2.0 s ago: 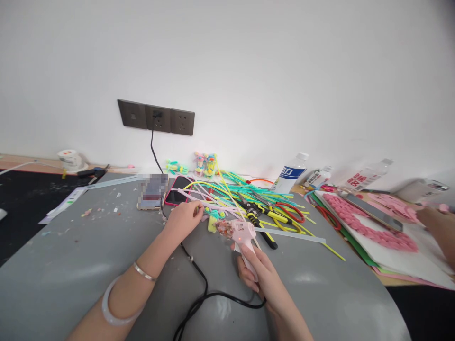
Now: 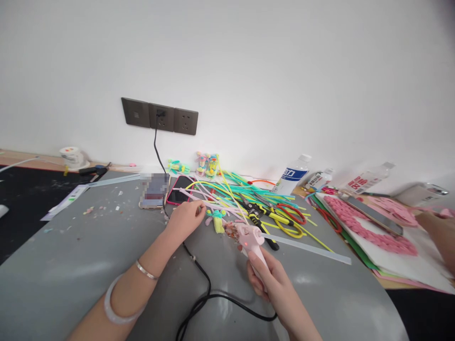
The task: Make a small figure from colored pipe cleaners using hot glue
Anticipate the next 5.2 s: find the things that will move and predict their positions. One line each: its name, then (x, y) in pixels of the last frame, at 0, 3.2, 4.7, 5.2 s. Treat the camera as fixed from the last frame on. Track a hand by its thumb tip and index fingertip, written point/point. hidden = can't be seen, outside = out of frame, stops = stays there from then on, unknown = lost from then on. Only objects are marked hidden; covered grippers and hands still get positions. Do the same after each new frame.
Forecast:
pink hot glue gun: (250, 240) (89, 238) stops
right hand: (249, 250)/(246, 264) (214, 189)/(212, 182) (232, 230)/(233, 233) (230, 231)/(231, 235)

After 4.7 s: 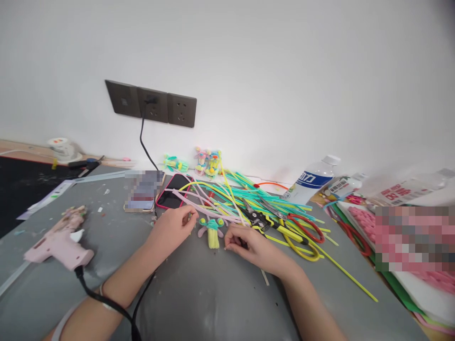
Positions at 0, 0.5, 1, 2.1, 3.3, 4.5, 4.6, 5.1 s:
right hand: (227, 246)/(229, 250) (226, 247)/(227, 252) (226, 245)/(226, 247) (229, 242)/(228, 247) (229, 249)/(226, 251) (229, 248)/(228, 251) (228, 246)/(228, 249) (223, 240)/(221, 242)

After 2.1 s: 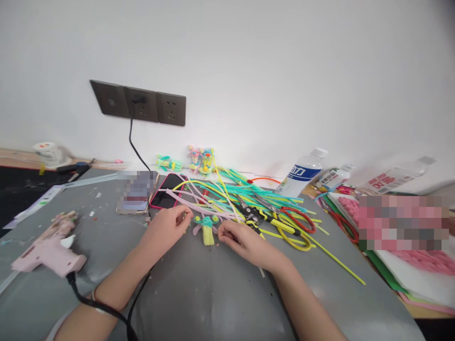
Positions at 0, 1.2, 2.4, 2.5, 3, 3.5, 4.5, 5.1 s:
right hand: (223, 238)/(222, 243) (224, 245)/(220, 248) (223, 244)/(222, 247) (223, 242)/(223, 245) (217, 237)/(215, 239) (220, 236)/(216, 241) (218, 235)/(214, 240) (234, 206)/(249, 216)

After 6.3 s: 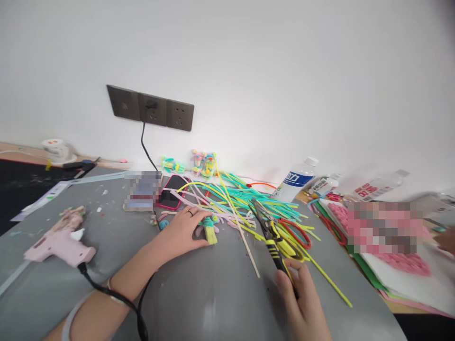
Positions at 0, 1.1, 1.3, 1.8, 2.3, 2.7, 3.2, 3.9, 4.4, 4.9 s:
black and yellow pliers: (272, 241) (270, 262) (260, 263) (252, 261) stops
left hand: (206, 242)/(213, 217) (204, 238)/(206, 226) (204, 240)/(204, 228) stops
right hand: (280, 273)/(281, 268) (275, 293)/(274, 282) (262, 291)/(262, 280) (261, 288)/(259, 280) stops

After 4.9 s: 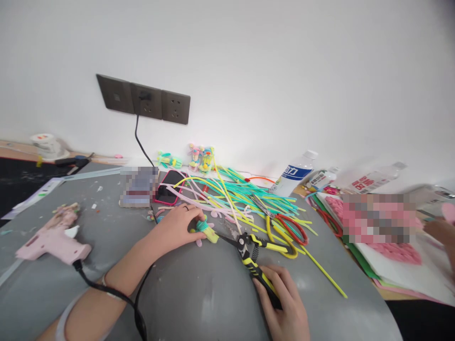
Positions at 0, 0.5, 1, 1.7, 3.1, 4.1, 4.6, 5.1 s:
black and yellow pliers: (250, 253) (249, 253) (249, 253) (249, 253) hidden (266, 250) (294, 262) (321, 264)
yellow, teal and pink pipe cleaner figure: (205, 229) (206, 229) (206, 229) (206, 229) (206, 237) (209, 238) (205, 239) (205, 239)
left hand: (202, 234)/(202, 224) (203, 234)/(203, 224) (203, 234)/(203, 224) (204, 235)/(203, 224) (210, 227)/(210, 229) (208, 225)/(206, 230) (206, 216)/(204, 220) (203, 215)/(205, 220)
right hand: (259, 280)/(256, 273) (257, 278)/(254, 271) (257, 278)/(255, 271) (263, 280)/(260, 272) (215, 227)/(214, 232) (269, 272)/(270, 277) (285, 274)/(300, 253) (302, 285)/(301, 283)

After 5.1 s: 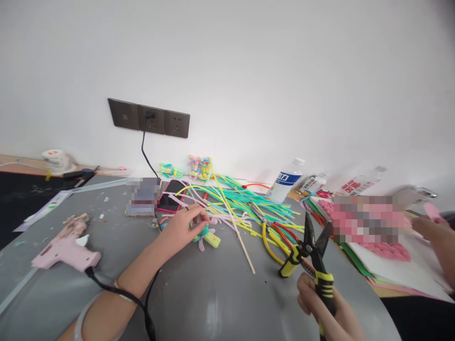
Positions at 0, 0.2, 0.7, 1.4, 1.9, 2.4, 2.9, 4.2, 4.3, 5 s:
black and yellow pliers: (314, 261) (317, 257) (347, 279) (247, 271) (248, 273) (251, 286) (254, 299) (257, 284) stops
left hand: (206, 221)/(207, 225) (206, 221)/(208, 225) (210, 222)/(208, 226) (220, 234)/(217, 234) (221, 241)/(219, 244) (222, 249)/(222, 249) (225, 256)/(225, 258) (220, 225)/(212, 232) (219, 222)/(212, 227) (220, 233)/(217, 230)
right hand: (299, 281)/(298, 282) (306, 277)/(301, 264) (304, 278)/(300, 266) (246, 288)/(243, 270) (251, 295)/(246, 275) (252, 306)/(248, 289) (258, 322)/(247, 291) (257, 309)/(249, 287) (257, 309)/(248, 288) (256, 310)/(247, 283)

